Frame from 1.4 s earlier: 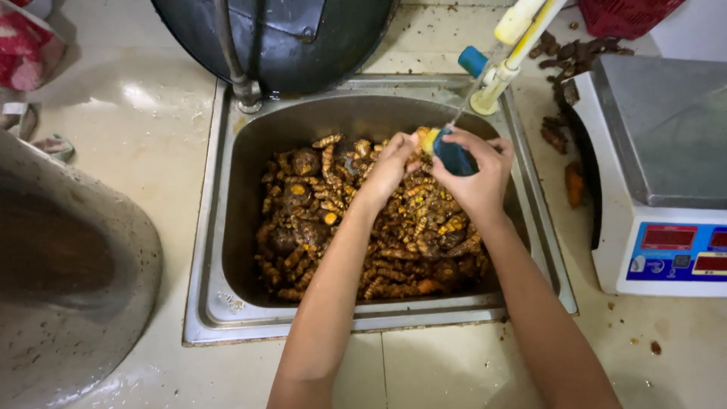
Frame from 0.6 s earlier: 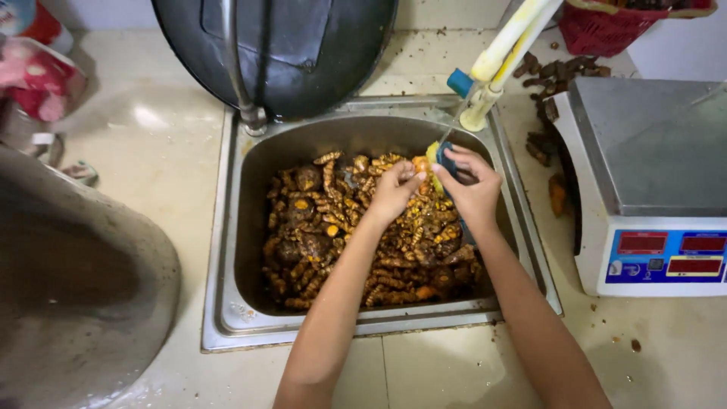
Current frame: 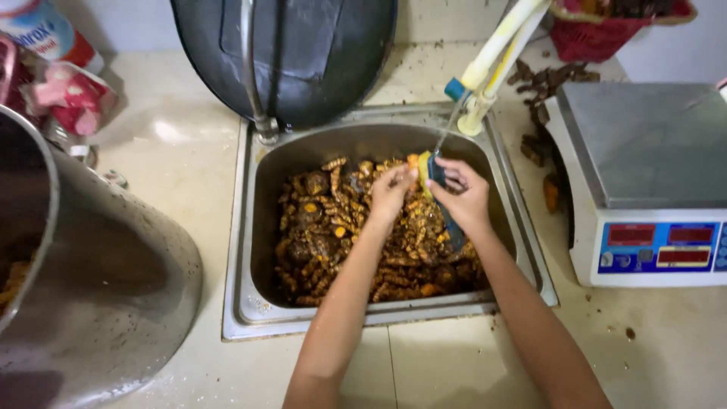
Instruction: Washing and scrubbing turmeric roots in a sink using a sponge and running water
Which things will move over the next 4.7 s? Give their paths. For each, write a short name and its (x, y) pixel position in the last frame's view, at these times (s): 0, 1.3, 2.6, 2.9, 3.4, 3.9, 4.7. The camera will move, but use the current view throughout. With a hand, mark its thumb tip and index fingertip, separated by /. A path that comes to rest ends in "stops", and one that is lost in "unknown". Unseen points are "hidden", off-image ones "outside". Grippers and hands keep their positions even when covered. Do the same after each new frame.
blue scrub brush with yellow head: (436, 177) (438, 179) (441, 173) (434, 194) (445, 179) (444, 173) (444, 173)
small bright orange turmeric root: (412, 166) (414, 169) (421, 174) (391, 149) (414, 171) (411, 169) (414, 179)
left hand: (417, 172)/(411, 166) (420, 179)/(412, 173) (425, 182)/(416, 169) (388, 156)/(389, 145) (416, 181)/(412, 165) (409, 177)/(410, 162) (413, 185)/(423, 176)
right hand: (426, 184)/(438, 161) (433, 181)/(442, 155) (428, 178)/(436, 161) (424, 183)/(432, 165) (434, 176)/(454, 156) (432, 182)/(440, 162) (434, 183)/(437, 169)

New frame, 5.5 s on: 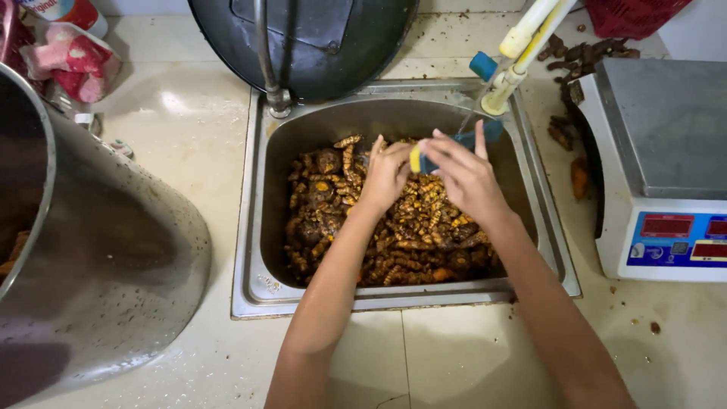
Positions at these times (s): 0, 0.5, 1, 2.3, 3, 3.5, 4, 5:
blue scrub brush with yellow head: (445, 149) (452, 145) (448, 146) (458, 150) (474, 159) (478, 156) (475, 157) (466, 157)
small bright orange turmeric root: (429, 154) (427, 150) (425, 140) (430, 154) (348, 205) hidden hidden hidden
left hand: (416, 162)/(422, 151) (427, 159)/(431, 143) (427, 146)/(422, 130) (426, 164)/(423, 146) (332, 208)/(338, 207) unknown
right hand: (432, 166)/(422, 143) (450, 160)/(440, 135) (443, 154)/(453, 113) (452, 164)/(467, 130) (471, 152)/(501, 131) (475, 150)/(504, 131) (470, 153)/(493, 131) (459, 153)/(480, 131)

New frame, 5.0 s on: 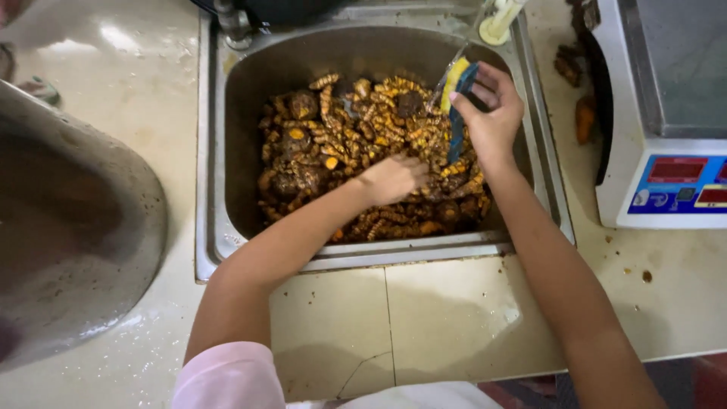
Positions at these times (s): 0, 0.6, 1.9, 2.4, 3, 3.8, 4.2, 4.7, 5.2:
blue scrub brush with yellow head: (459, 98) (460, 97) (470, 79) (457, 84) (448, 71) (451, 75) (453, 72) (442, 77) (454, 82)
knobby brown turmeric root: hidden (429, 193) (436, 90) (435, 89) (423, 85) (408, 92) (407, 115) (396, 119) (400, 118)
left hand: (411, 189)/(427, 182) (431, 200)/(431, 183) (435, 97)/(429, 83) (441, 94)/(436, 79) (430, 91)/(421, 75) (410, 82)/(411, 83) (418, 94)/(414, 99) (409, 97)/(407, 108) (417, 102)/(411, 107)
right hand: (450, 93)/(476, 65) (453, 95)/(482, 65) (458, 89)/(477, 54) (449, 91)/(453, 74) (438, 78)/(444, 61) (433, 112)/(401, 104) (435, 130)/(405, 115) (408, 141)/(384, 129) (422, 135)/(399, 126)

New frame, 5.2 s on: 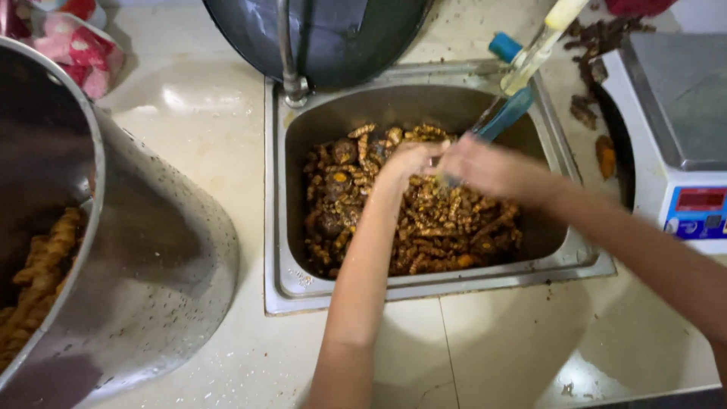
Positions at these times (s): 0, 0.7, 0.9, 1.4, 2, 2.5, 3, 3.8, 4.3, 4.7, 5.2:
blue scrub brush with yellow head: (488, 130) (493, 113) (500, 94) (514, 110) (463, 182) (458, 223) (458, 223) (477, 146) (460, 132) (471, 144) (457, 141)
knobby brown turmeric root: (433, 160) (435, 152) (438, 143) (448, 143) (441, 128) (446, 132) (434, 138) (430, 125) (438, 140) (425, 125) (427, 117)
left hand: (449, 147)/(442, 150) (444, 136)/(437, 136) (440, 124)/(437, 127) (449, 129)/(447, 129) (440, 123)/(435, 120) (446, 127)/(438, 124) (443, 131)/(430, 134) (427, 125)/(417, 115) (443, 141)/(434, 124) (415, 127)/(413, 113) (421, 121)/(423, 111)
right hand: (459, 174)/(439, 168) (458, 174)/(441, 161) (474, 129)/(454, 115) (472, 151)/(451, 145) (455, 197)/(453, 167) (452, 144)/(461, 129) (494, 105)/(494, 113) (467, 166)/(467, 130) (463, 151)/(455, 135) (475, 162)/(472, 132) (443, 157)/(455, 138)

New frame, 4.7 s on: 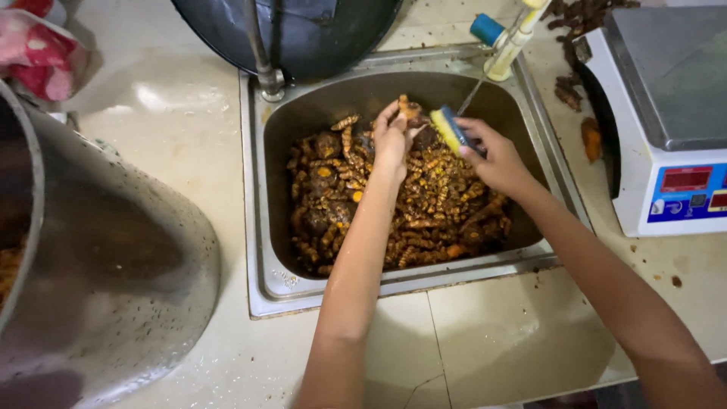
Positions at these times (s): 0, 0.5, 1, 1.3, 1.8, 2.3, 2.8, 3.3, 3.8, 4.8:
blue scrub brush with yellow head: (456, 133) (440, 131) (453, 100) (456, 117) (465, 113) (476, 90) (471, 76) (460, 107) (463, 120) (469, 113)
knobby brown turmeric root: (410, 115) (410, 106) (431, 110) (435, 118) (443, 120) (461, 126) (450, 122) (443, 129) (440, 118) (450, 129)
left hand: (400, 117)/(396, 103) (404, 111)/(406, 100) (436, 116)/(428, 103) (442, 125)/(430, 113) (448, 126)/(437, 111) (464, 132)/(459, 115) (442, 128)/(442, 111) (440, 122)/(440, 108) (442, 129)/(435, 103) (454, 130)/(445, 108)
right hand: (461, 150)/(457, 120) (428, 147)/(440, 126) (449, 114)/(452, 83) (453, 127)/(459, 100) (461, 122)/(471, 101) (468, 97)/(485, 79) (464, 99)/(470, 39) (455, 125)/(448, 104) (454, 132)/(461, 111) (459, 125)/(465, 102)

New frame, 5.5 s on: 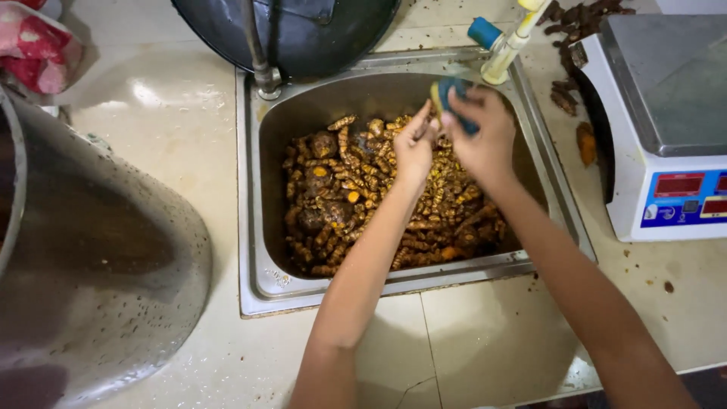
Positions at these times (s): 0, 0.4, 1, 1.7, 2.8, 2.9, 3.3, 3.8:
blue scrub brush with yellow head: (456, 103) (478, 101) (471, 125) (463, 128) (465, 154) (464, 155) (475, 151) (477, 133)
knobby brown turmeric root: (435, 122) (451, 113) (434, 110) (438, 116) (453, 126) (456, 123) (461, 127) (454, 123)
left hand: (438, 122)/(427, 99) (444, 126)/(439, 99) (428, 121)/(420, 107) (425, 119)/(428, 110) (452, 134)/(450, 134) (455, 131)/(454, 134) (454, 136)/(455, 138) (434, 126)/(438, 127)
right hand: (443, 119)/(447, 97) (474, 80)/(487, 63) (469, 111)/(478, 97) (461, 119)/(472, 97) (454, 124)/(464, 120) (457, 124)/(464, 124) (460, 123)/(477, 119) (451, 126)/(482, 104)

